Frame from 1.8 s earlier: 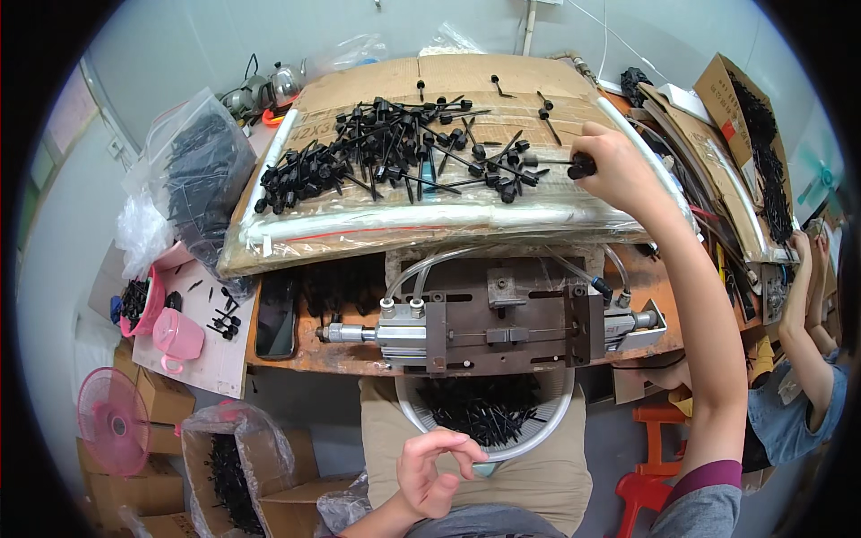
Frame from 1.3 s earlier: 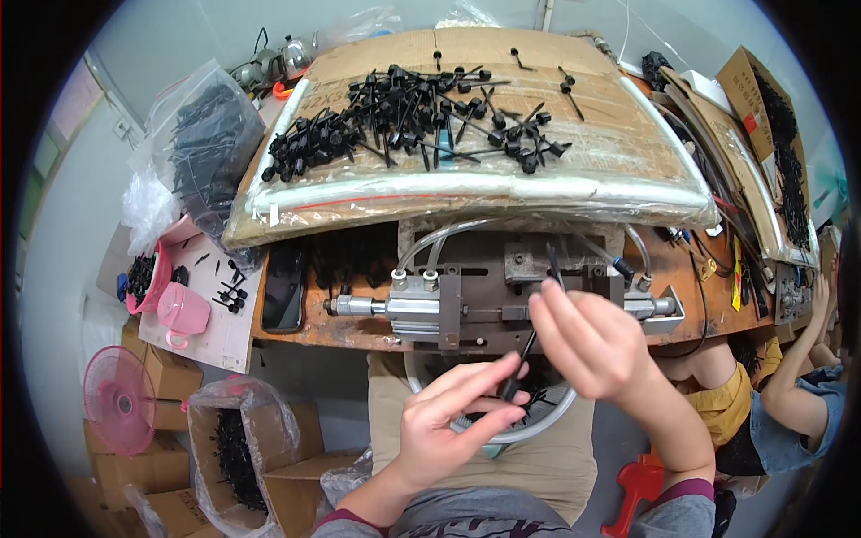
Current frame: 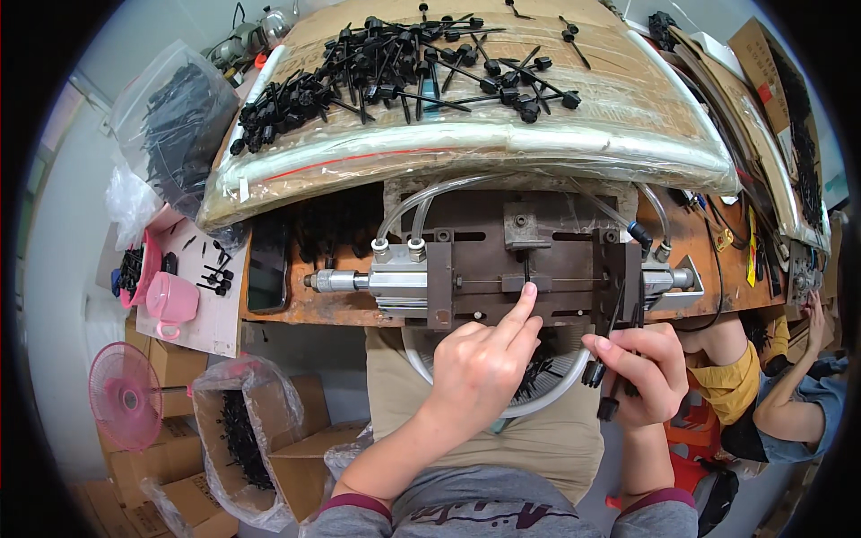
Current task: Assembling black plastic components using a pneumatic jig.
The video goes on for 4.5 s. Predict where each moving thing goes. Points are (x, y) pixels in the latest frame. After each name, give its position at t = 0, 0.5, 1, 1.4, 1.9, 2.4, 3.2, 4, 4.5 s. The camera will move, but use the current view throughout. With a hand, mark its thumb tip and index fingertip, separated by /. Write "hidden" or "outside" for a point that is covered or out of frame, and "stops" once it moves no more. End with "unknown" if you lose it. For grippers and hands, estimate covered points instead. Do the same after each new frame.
bunch of black plastic stems: (609, 366) (586, 385) (617, 371) (623, 374) (600, 346) (610, 362) (556, 344) (530, 271) hidden
black plastic stem with cap: (526, 272) (526, 304) hidden hidden hidden hidden hidden hidden hidden
black plastic stem with cap: hidden (572, 348) (529, 275) (527, 270) (525, 297) hidden hidden hidden hidden
black plastic stem with cap: hidden hidden hidden hidden (570, 392) (527, 276) (529, 299) hidden hidden
left hand: (529, 345)/(528, 324) (558, 403)/(562, 370) (531, 356)/(532, 331) (530, 345)/(526, 324) (561, 443)/(576, 393) (523, 355)/(528, 333) (520, 379)/(525, 356) (527, 442)/(528, 415) (516, 442)/(514, 425)
right hand: (592, 355)/(600, 337) (565, 377)/(566, 354) (593, 347)/(612, 341) (597, 357)/(615, 353) (570, 364)/(579, 357) (583, 385)/(611, 322) (549, 385)/(553, 366) (535, 348)/(540, 331) (568, 91)/(515, 59)

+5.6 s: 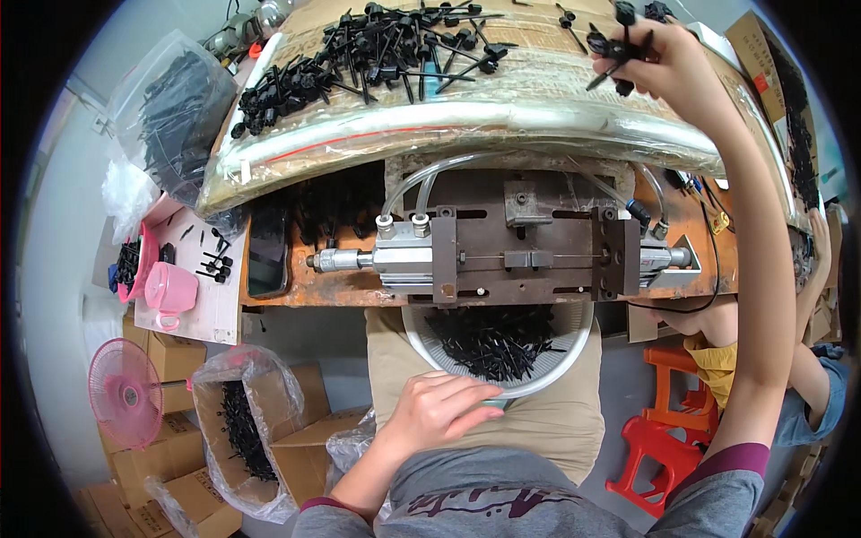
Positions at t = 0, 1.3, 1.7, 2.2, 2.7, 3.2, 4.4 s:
bunch of black plastic stems: (623, 51) (628, 320) (607, 327) (610, 325) (633, 346) (598, 363) (625, 334)
black plastic stem with cap: hidden hidden hidden (567, 333) (528, 248) (528, 270) hidden
left hand: (494, 408)/(493, 390) (526, 324)/(528, 303) (526, 322)/(527, 304) (549, 389)/(564, 355) (529, 323)/(530, 302) (581, 394)/(586, 350) (523, 325)/(526, 302)
right hand: (605, 67)/(611, 57) (610, 307)/(602, 314) (581, 321)/(583, 328) (579, 320)/(574, 323) (602, 340)/(591, 333) (568, 362)/(579, 319) (604, 344)/(597, 341)

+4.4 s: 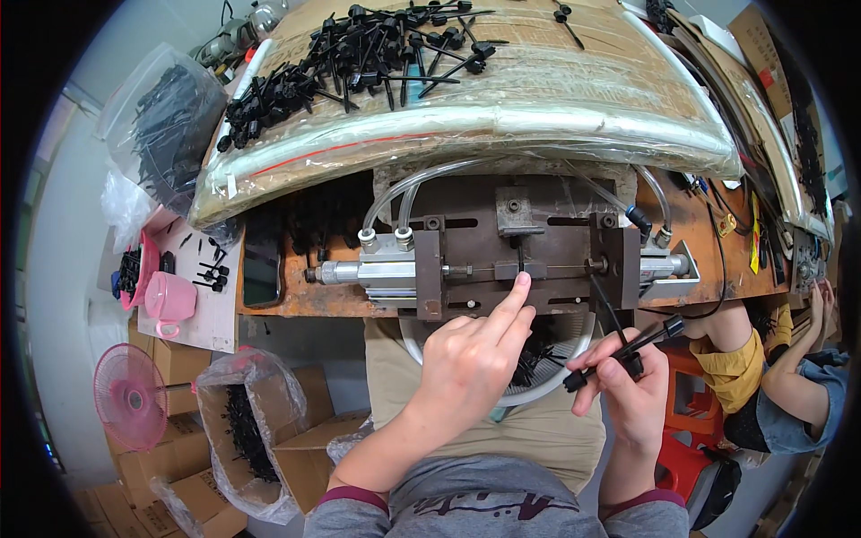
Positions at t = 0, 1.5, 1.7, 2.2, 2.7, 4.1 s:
bunch of black plastic stems: (624, 350) (599, 340) (594, 348) (596, 345) (625, 315) hidden
left hand: (518, 337)/(521, 314) (525, 345)/(527, 322) (525, 336)/(524, 315) (529, 342)/(526, 316) (528, 369)/(530, 340) (517, 347)/(519, 327)
right hand: (601, 360)/(594, 356) (577, 347)/(569, 341) (570, 356)/(569, 356) (575, 355)/(571, 354) (592, 339)/(583, 326) (592, 357)/(598, 324)

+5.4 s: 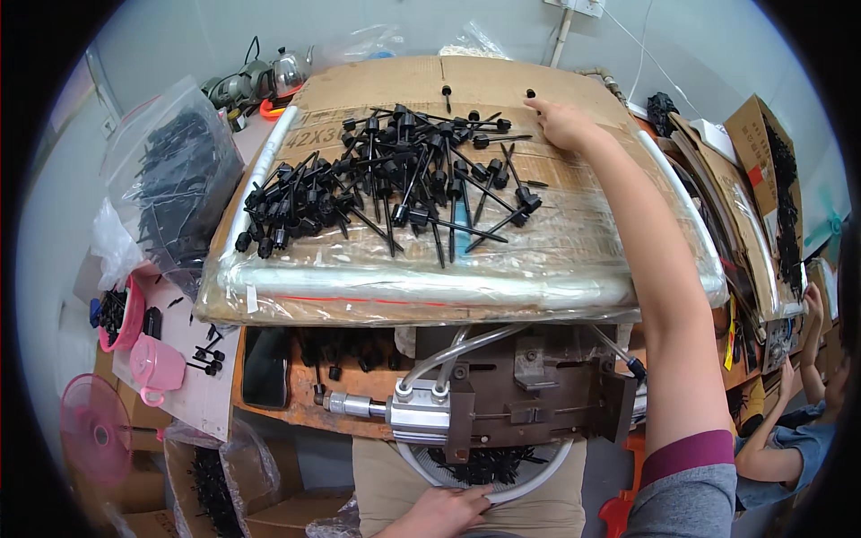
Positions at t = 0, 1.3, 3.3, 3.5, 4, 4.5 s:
black plastic stem with cap: hidden hidden hidden (487, 454) (547, 482) (551, 495)
left hand: (480, 516)/(481, 502) (486, 533)/(484, 520) (490, 443)/(512, 436) (512, 491)/(529, 440) (531, 519)/(542, 492) (528, 535)/(536, 518)
right hand: (541, 121)/(528, 102) (522, 170)/(526, 167) (621, 239)/(619, 225) (623, 278)/(618, 261) (594, 431)/(580, 424) (587, 444)/(571, 446)

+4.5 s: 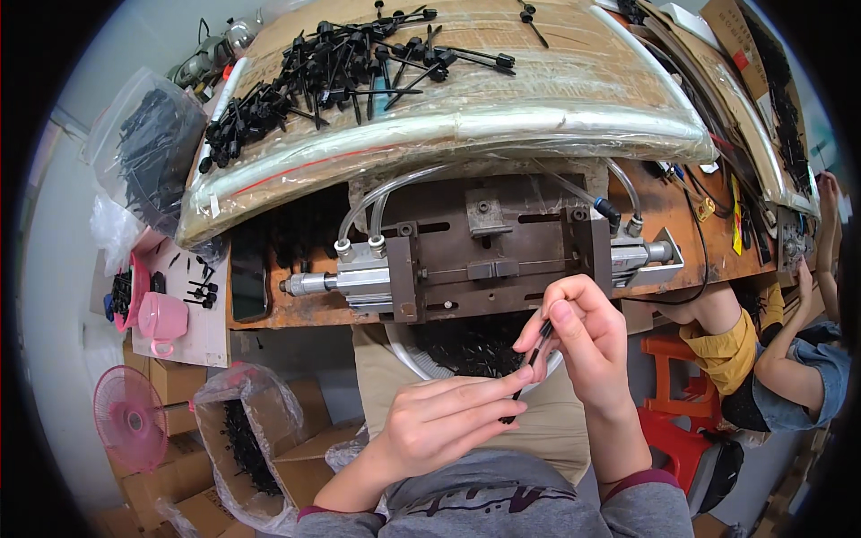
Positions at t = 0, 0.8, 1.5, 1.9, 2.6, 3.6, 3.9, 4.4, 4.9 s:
black plastic stem with cap: (526, 369) (522, 376) (520, 380) (521, 380) (496, 262) (475, 269) hidden hidden hidden
black plastic stem with cap: hidden hidden hidden hidden hidden hidden hidden (209, 145) (433, 369)
left hand: (511, 425)/(514, 400) (504, 424)/(509, 404) (500, 426)/(505, 406) (502, 425)/(509, 405) (500, 342)/(499, 321) (485, 319)/(463, 293) (244, 140)/(225, 112) (213, 137)/(207, 125) (437, 371)/(443, 344)
right hand: (559, 301)/(543, 307) (548, 314)/(537, 317) (540, 329)/(529, 330) (543, 332)/(533, 334) (566, 323)/(594, 292) (554, 339)/(567, 333) (552, 349)/(563, 338) (532, 366)/(537, 359) (530, 365)/(526, 348)

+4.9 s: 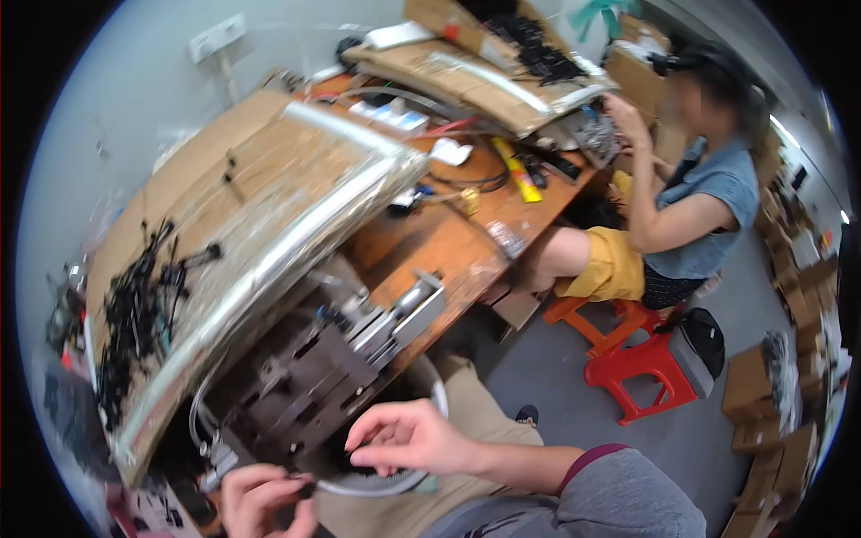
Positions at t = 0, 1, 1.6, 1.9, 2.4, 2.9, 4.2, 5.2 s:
black plastic stem with cap: (296, 498) (382, 460) (380, 464) (379, 461) (339, 433) (302, 393) hidden hidden
pair of black plastic stems: (199, 257) (199, 257) (199, 257) (199, 257) (199, 257) (199, 257) (228, 213) (371, 404)
left hand: (305, 496)/(284, 480) (402, 503)/(385, 486) (396, 506)/(382, 488) (396, 503)/(383, 486) (374, 483)/(352, 467) (346, 441)/(331, 431) (392, 501)/(368, 480) (345, 449)/(333, 436)
right hand: (360, 459)/(352, 448) (371, 406)/(368, 423) (368, 425)/(362, 434) (367, 426)/(361, 434) (364, 427)/(348, 387) (382, 447)/(369, 442) (239, 217)/(233, 207) (355, 423)/(354, 406)

